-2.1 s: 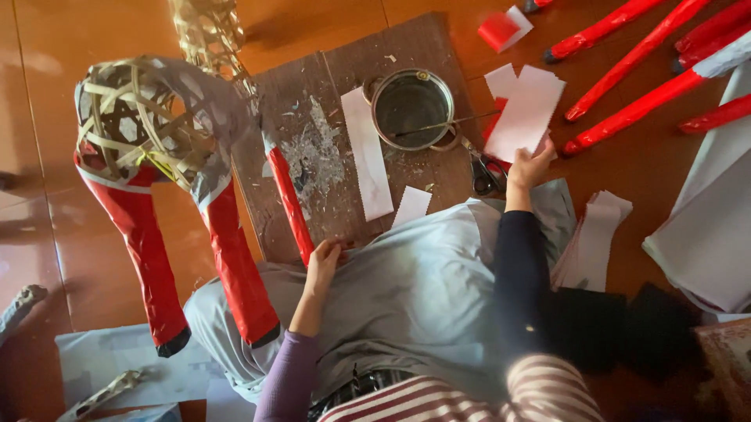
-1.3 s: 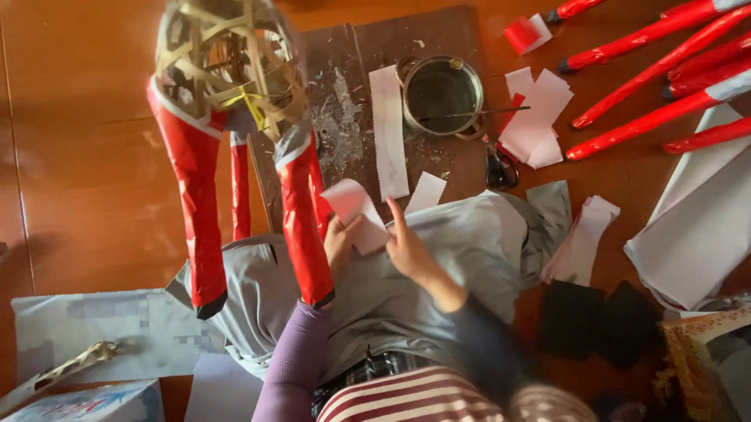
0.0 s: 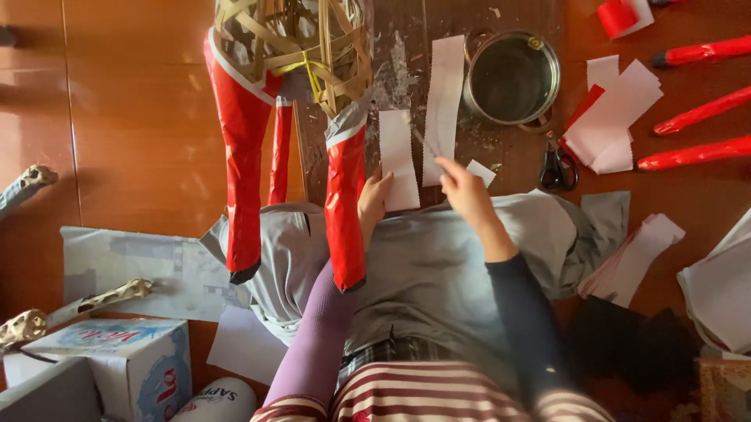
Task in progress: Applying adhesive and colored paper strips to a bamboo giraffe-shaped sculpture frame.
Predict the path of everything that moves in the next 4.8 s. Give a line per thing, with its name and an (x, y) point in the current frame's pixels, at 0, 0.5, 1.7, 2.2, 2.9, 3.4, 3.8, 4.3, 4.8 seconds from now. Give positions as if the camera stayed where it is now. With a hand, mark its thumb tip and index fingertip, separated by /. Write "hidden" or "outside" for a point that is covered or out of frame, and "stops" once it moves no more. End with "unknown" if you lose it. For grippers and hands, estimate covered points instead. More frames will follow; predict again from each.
bamboo giraffe frame with red legs: (296, 94) (296, 94) (296, 94) (296, 94) (296, 94) (296, 94) (277, 107) (285, 99) (283, 93)
short red and white paper strip: (398, 159) (391, 156) (402, 185) (405, 187) (403, 167) (360, 139) (327, 135) (354, 142) (309, 129)
thin glue brush: (424, 141) (406, 174) (397, 163) (434, 164) (520, 106) stops
left hand: (389, 172)/(388, 165) (388, 183)/(398, 180) (396, 208)/(410, 209) (397, 209)/(412, 209) (388, 173)/(413, 165) (313, 141)/(328, 120) (310, 140)/(329, 125) (314, 141)/(329, 128) (318, 142)/(329, 126)
right hand: (447, 171)/(440, 155) (432, 200)/(420, 184) (423, 196)/(413, 177) (452, 200)/(443, 184) (450, 168)/(452, 165) (406, 147)/(399, 139) (345, 136)/(347, 139) (362, 145)/(370, 153) (322, 128)/(325, 131)

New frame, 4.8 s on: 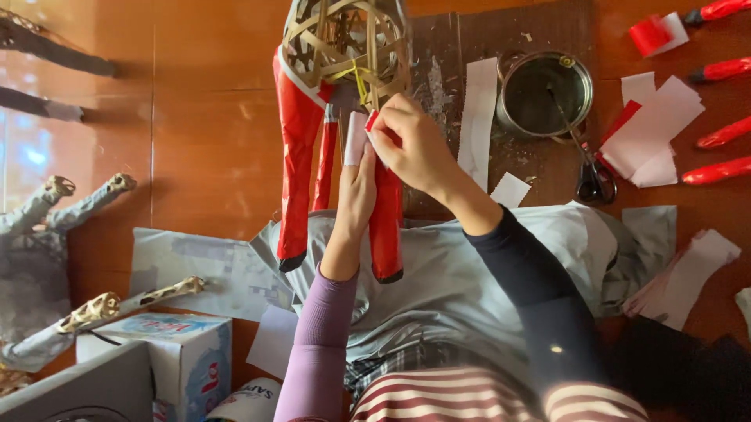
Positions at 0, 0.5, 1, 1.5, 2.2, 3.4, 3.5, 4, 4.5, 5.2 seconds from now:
bamboo giraffe frame with red legs: (343, 100) (341, 96) (334, 96) (320, 89) (313, 91) (322, 102) (324, 103) (321, 101) (325, 101) (312, 92)
short red and white paper strip: (361, 135) (348, 138) (349, 136) (357, 114) (350, 117) (365, 121) (364, 123) (363, 117) (368, 119) (351, 109)
left hand: (368, 148)/(378, 133) (354, 149)/(358, 125) (361, 144)/(355, 122) (383, 139)/(368, 89) (372, 161)/(313, 107) (411, 238)/(372, 169) (410, 238)/(373, 166) (397, 203)/(394, 177) (356, 205)/(400, 198) (430, 198)/(440, 194)
right hand: (376, 133)/(378, 136) (364, 144)/(365, 130) (357, 89)/(369, 69) (388, 126)/(385, 100) (378, 134)/(376, 133) (369, 96)/(374, 49) (367, 93)/(368, 49) (366, 87)/(369, 49) (466, 137)/(455, 127) (478, 182)/(488, 183)

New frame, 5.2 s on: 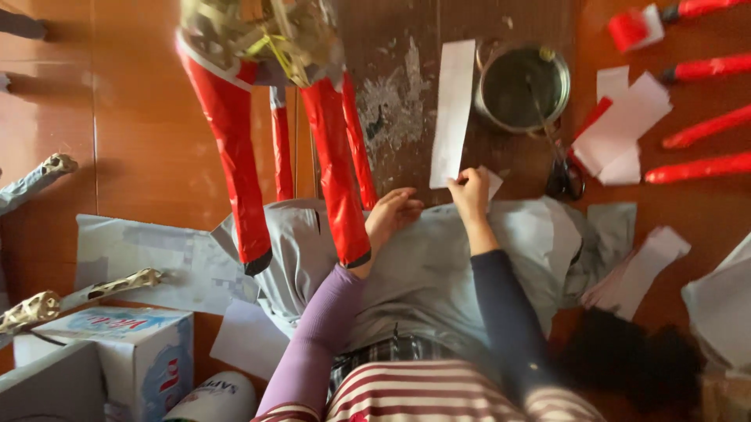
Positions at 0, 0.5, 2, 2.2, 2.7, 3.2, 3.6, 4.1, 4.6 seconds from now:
bamboo giraffe frame with red legs: (279, 84) (279, 84) (244, 76) (248, 72) (254, 73) (249, 83) stops
long red and white paper strip: (453, 114) (386, 172) (228, 109) (218, 110) (222, 124) (222, 118) (302, 80) (302, 69) (295, 76)
left hand: (403, 193)/(412, 188) (357, 160)/(393, 152) (267, 111)/(281, 112) (262, 114)/(273, 106) (253, 116)/(260, 95) (256, 114)/(261, 90) (321, 112)/(293, 56) (324, 114)/(284, 53) (257, 65)/(240, 29)
right hand: (449, 177)/(460, 178) (436, 175)/(438, 160) (235, 75)/(212, 36) (280, 103)/(260, 93) (283, 141)/(297, 112) (287, 100)/(275, 91) (313, 113)/(326, 81) (328, 63)/(320, 72) (323, 65)/(288, 66)

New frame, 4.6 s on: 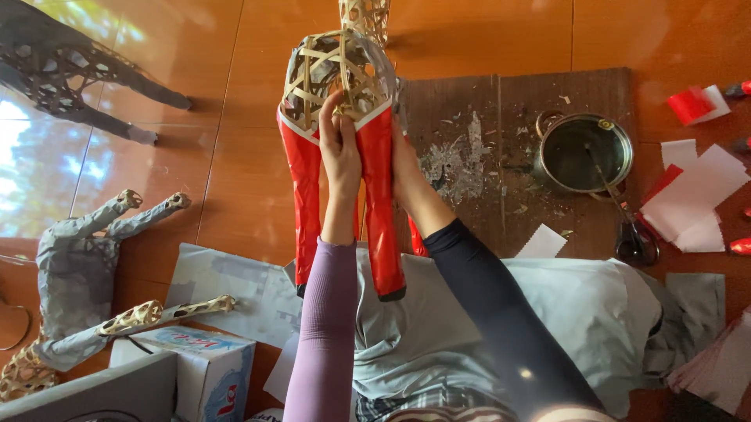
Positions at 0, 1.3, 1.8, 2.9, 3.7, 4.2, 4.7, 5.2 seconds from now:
bamboo giraffe frame with red legs: (338, 127) (351, 122) (364, 128) (310, 131) stops
long red and white paper strip: (374, 124) (384, 112) (400, 122) (344, 116) stops
stack of pinkish-white paper strips: (695, 192) (695, 192) (695, 192) (669, 195) (695, 216) (510, 233) (465, 234) (466, 209)
small red paper piece with white back: hidden hidden hidden hidden (645, 199) (463, 260) (437, 254) (417, 245)
left hand: (347, 115)/(339, 89) (393, 230)/(399, 208) (376, 235)/(395, 219) (437, 268)/(442, 269) (446, 262)/(452, 262) (468, 253)/(480, 252) (430, 237)/(437, 235) (406, 236)/(404, 229)
right hand: (398, 117)/(369, 117) (388, 134)/(421, 96) (384, 246)/(419, 198) (652, 221)/(653, 221) (648, 216)/(660, 210) (482, 282)/(489, 260) (469, 246)/(469, 236) (454, 239)/(482, 212)

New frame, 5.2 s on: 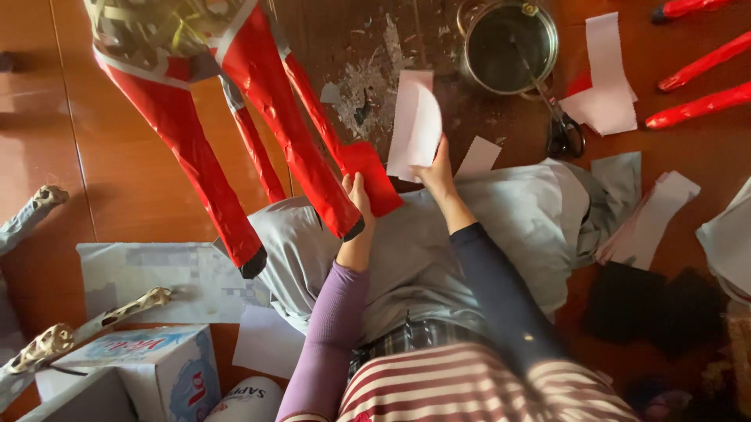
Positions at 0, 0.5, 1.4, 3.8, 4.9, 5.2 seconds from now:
thin glue brush: (530, 73) (530, 73) (530, 73) (462, 86) (457, 94) (451, 73)
stack of pinkish-white paper strips: (414, 127) (406, 118) (403, 132) (380, 149) stops
small red paper piece with white back: (371, 178) (379, 173) (466, 126) stops
left hand: (357, 171)/(353, 165) (369, 169)/(368, 162) (399, 183)/(372, 156) unknown
right hand: (409, 162)/(431, 126) (403, 180)/(409, 150) (442, 157)/(447, 143) (478, 132)/(476, 110) (472, 136)/(472, 115) (470, 125)/(471, 107)

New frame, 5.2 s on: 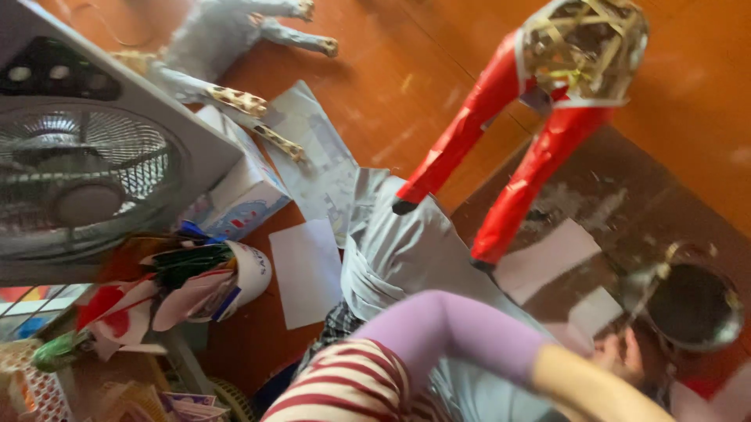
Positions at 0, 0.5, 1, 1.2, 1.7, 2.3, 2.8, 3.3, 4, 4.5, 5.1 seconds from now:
thin glue brush: (648, 293) (666, 327) (598, 291) (596, 273) (536, 337) (575, 322) (586, 273) (596, 282) (553, 363) outside (716, 349)
stack of pinkish-white paper strips: (547, 260) (575, 275) (582, 282) (581, 279) (582, 273) (602, 271) stops
serrated pinkish-white paper strip: hidden hidden (562, 278) (560, 276) (557, 270) (550, 270) (542, 274) (540, 277) (554, 276) (569, 296) (594, 330)
left hand: (634, 351)/(623, 336) (524, 297)/(531, 263) (531, 293)/(525, 269) (533, 295)/(527, 282) (528, 280)/(534, 288) (519, 280)/(530, 291) (514, 286)/(524, 295) (513, 287)/(522, 295) (524, 279)/(532, 286) (546, 284)/(557, 292) (566, 316)/(576, 286)
right hand: (608, 334)/(624, 325) (637, 364)/(629, 353) (586, 326)/(593, 312) (588, 310)/(592, 292) (525, 368)/(533, 354) (544, 366)/(559, 352) (560, 307)/(570, 289) (566, 320)/(579, 302) (532, 391)/(538, 370) (662, 369)/(683, 353) (602, 343)/(609, 342)

